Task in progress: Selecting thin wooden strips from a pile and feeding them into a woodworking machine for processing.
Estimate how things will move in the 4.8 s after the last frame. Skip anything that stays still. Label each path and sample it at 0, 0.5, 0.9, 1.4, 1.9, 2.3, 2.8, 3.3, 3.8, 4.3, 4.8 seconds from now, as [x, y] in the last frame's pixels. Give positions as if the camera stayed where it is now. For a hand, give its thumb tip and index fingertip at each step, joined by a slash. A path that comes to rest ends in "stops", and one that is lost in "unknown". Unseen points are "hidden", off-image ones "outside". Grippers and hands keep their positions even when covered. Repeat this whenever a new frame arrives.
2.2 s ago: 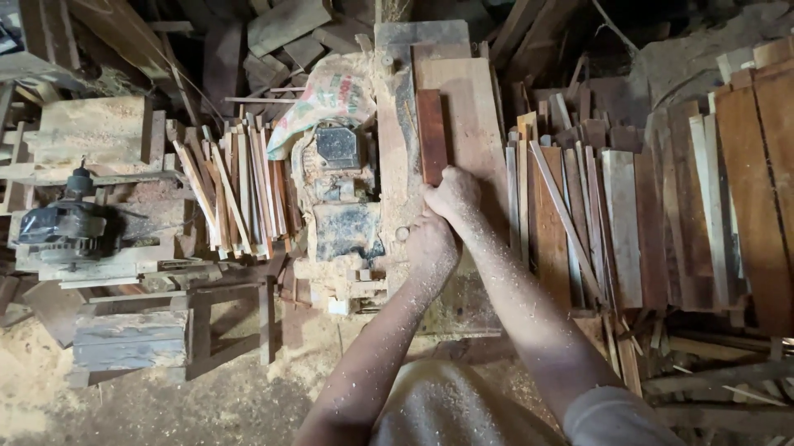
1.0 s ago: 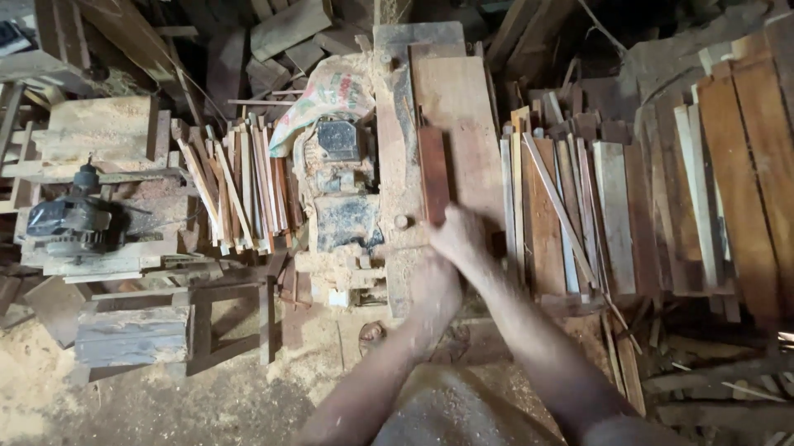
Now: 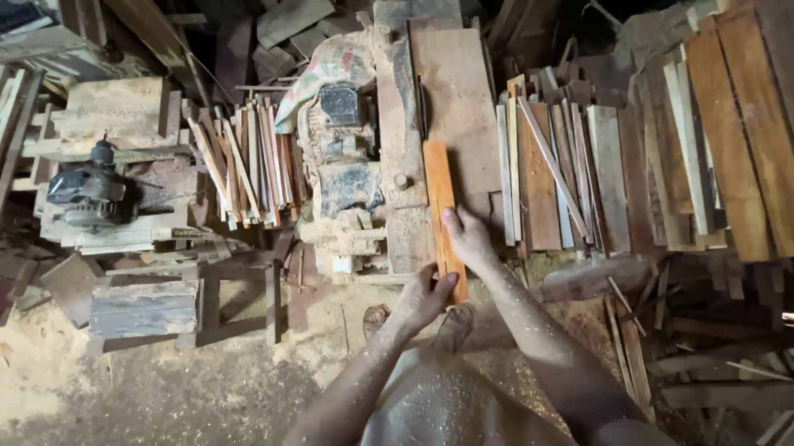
orange-brown wooden board: [444, 219] [440, 210] [439, 200] [438, 186] [438, 176] [436, 170] [435, 163] [434, 149] [433, 135] [432, 128] [431, 113]
left hand: [447, 272]/[432, 265] [446, 297]/[437, 278] [451, 294]/[439, 272] [435, 271]/[437, 259] [432, 262]/[435, 247] [430, 256]/[432, 227] [431, 249]/[431, 219] [434, 236]/[432, 218] [430, 211]/[428, 183] [425, 211]/[427, 183] [427, 171]/[430, 168]
right hand: [438, 215]/[444, 211] [417, 216]/[448, 200] [419, 203]/[447, 191] [417, 189]/[445, 178] [416, 176]/[446, 169] [413, 170]/[443, 165] [412, 159]/[442, 159] [414, 150]/[442, 146] [415, 139]/[439, 135] [440, 173]/[445, 166] [438, 156]/[440, 150]

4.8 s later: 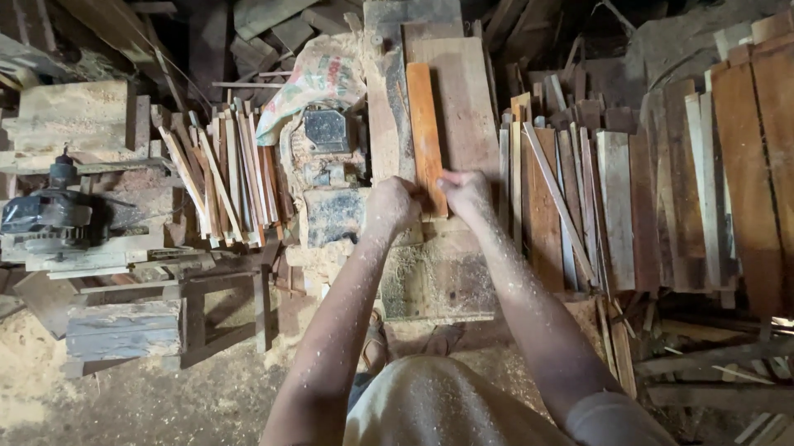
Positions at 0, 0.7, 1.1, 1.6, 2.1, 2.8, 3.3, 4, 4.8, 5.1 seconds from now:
orange-brown wooden board: [427, 139] [422, 97] [420, 88] [433, 211] [447, 292] [511, 278] [572, 268] [502, 303] [459, 268] [447, 258]
reddish-brown flat slat: hidden hidden hidden hidden hidden [441, 239] [469, 205] [485, 188] [498, 194] [498, 194]
left hand: [423, 205]/[426, 199] [419, 154]/[417, 147] [412, 148]/[415, 140] [445, 286]/[438, 288] [455, 350]/[440, 351] [448, 332]/[434, 320] [495, 290]/[484, 295] [510, 272]/[492, 275] [452, 336]/[454, 314] [456, 327]/[447, 314]
right hand: [434, 186]/[436, 178] [430, 135]/[432, 130] [432, 122]/[433, 118] [447, 270]/[438, 258] [445, 314]/[456, 307] [510, 311]/[511, 308] [597, 291]/[559, 278] [516, 279]/[488, 286] [444, 293]/[471, 286] [426, 266]/[450, 243]

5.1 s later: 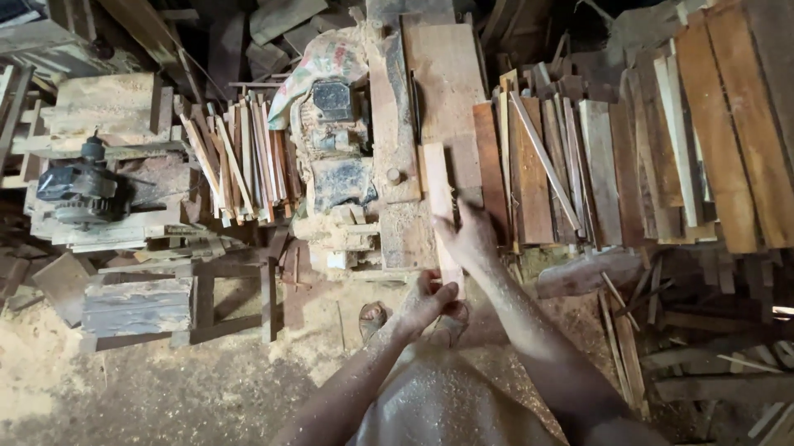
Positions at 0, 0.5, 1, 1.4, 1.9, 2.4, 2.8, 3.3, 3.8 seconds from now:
orange-brown wooden board: [443, 218] [430, 204] [429, 185] [429, 172] [425, 154] [423, 141] [422, 129] [420, 116] [420, 112]
left hand: [453, 285]/[445, 277] [451, 284]/[439, 267] [433, 281]/[430, 258] [434, 257]/[422, 227] [429, 240]/[427, 200] [431, 233]/[424, 193] [426, 215]/[422, 191] [437, 192]/[419, 154] [426, 184]/[426, 157]
right hand: [422, 220]/[445, 202] [414, 199]/[434, 203] [412, 180]/[434, 188] [412, 168]/[432, 175] [408, 149]/[428, 158] [408, 164]/[429, 168] [408, 152]/[427, 158] [412, 142]/[426, 146] [403, 129]/[419, 136]

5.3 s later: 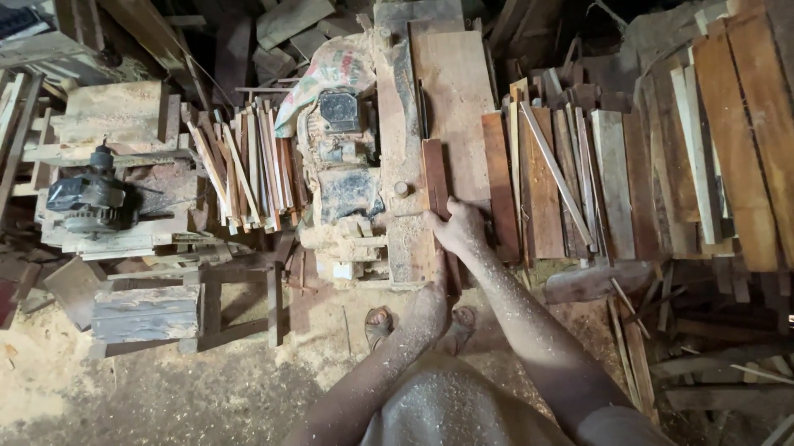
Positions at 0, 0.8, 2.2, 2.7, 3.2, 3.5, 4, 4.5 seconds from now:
orange-brown wooden board: [439, 213] [440, 191] [439, 232] [443, 238] [432, 238] [453, 203] [440, 232] [436, 214]
pale wooden strip: hidden hidden [456, 229] [485, 202] [490, 192] stops
left hand: [445, 310]/[438, 293] [443, 281]/[442, 269] [461, 294]/[445, 276] [450, 289]/[447, 280] [367, 243]/[380, 223] [406, 269]/[413, 233] [465, 312]/[445, 289] [440, 302]/[440, 260]
right hand: [425, 214]/[448, 204] [423, 192]/[447, 183] [447, 232]/[456, 221] [480, 200]/[493, 189] [430, 241]/[426, 215] [440, 222]/[455, 194] [436, 217]/[443, 207] [435, 196]/[440, 188]

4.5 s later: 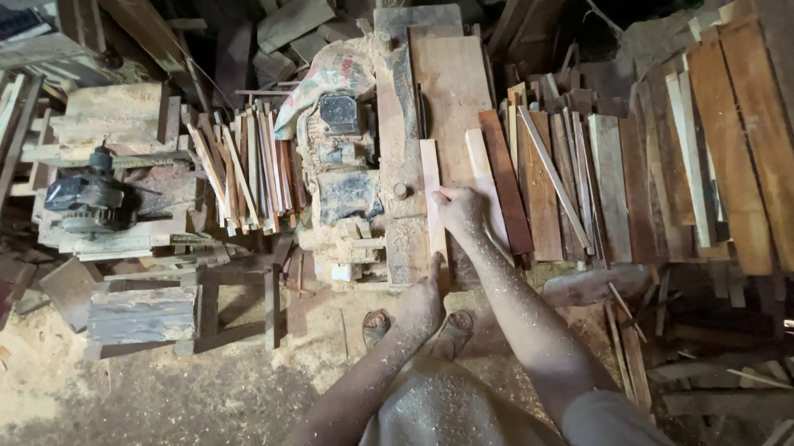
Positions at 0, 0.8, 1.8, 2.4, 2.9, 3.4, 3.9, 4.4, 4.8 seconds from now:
orange-brown wooden board: [434, 213] [432, 175] [438, 229] [447, 234] [435, 213] [432, 183] [427, 148] [438, 233] [416, 225]
left hand: [437, 300]/[438, 259] [430, 260]/[435, 219] [458, 285]/[449, 283] [455, 294]/[453, 285] [439, 290]/[440, 256] [442, 272]/[437, 224] [433, 222]/[435, 184] [455, 292]/[442, 292] [440, 287]/[435, 288]
right hand: [433, 195]/[438, 187] [435, 198]/[439, 192] [453, 256]/[449, 252] [445, 210]/[451, 204] [430, 192]/[438, 186] [437, 212]/[442, 205] [432, 179]/[435, 175] [441, 274]/[450, 266] [429, 272]/[433, 259]

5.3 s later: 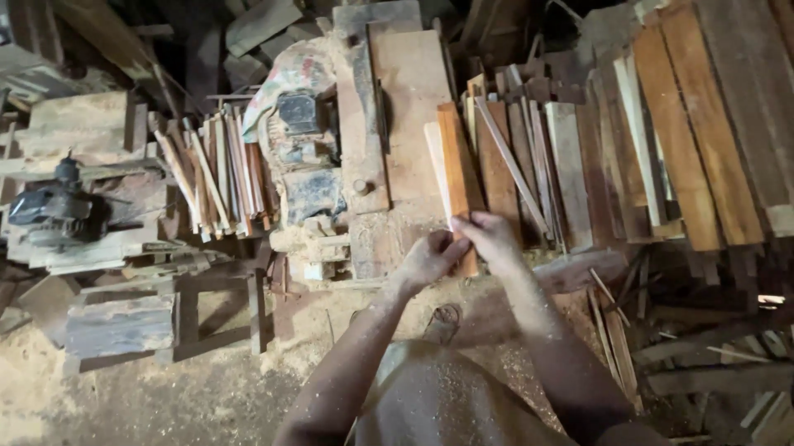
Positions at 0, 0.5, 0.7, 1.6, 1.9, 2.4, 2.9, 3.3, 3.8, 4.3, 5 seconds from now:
orange-brown wooden board: [457, 188] [483, 162] stops
pale wooden strip: [442, 183] [443, 188] [437, 208] [412, 215] [412, 220] [406, 224] [404, 224] [399, 212] [397, 202] [394, 184] [390, 159]
thin orange wooden strip: hidden [514, 144] [523, 158] stops
left hand: [464, 242]/[458, 252] [485, 261]/[461, 254] [459, 266]/[456, 263] [434, 289]/[410, 280] [428, 280]/[413, 276] [412, 281]/[416, 287] [411, 280]/[410, 286] [423, 300]/[394, 256] [409, 292]/[401, 249] [394, 273]/[395, 227] [399, 245]/[394, 203]
right hand: [452, 221]/[454, 227] [496, 195]/[513, 178] [444, 208]/[457, 195] [411, 210]/[419, 210] [415, 210]/[413, 210] [386, 222]/[411, 209] [397, 216]/[406, 208] [384, 209]/[401, 203] [382, 196]/[400, 196] [381, 181]/[397, 184] [381, 185]/[394, 185]

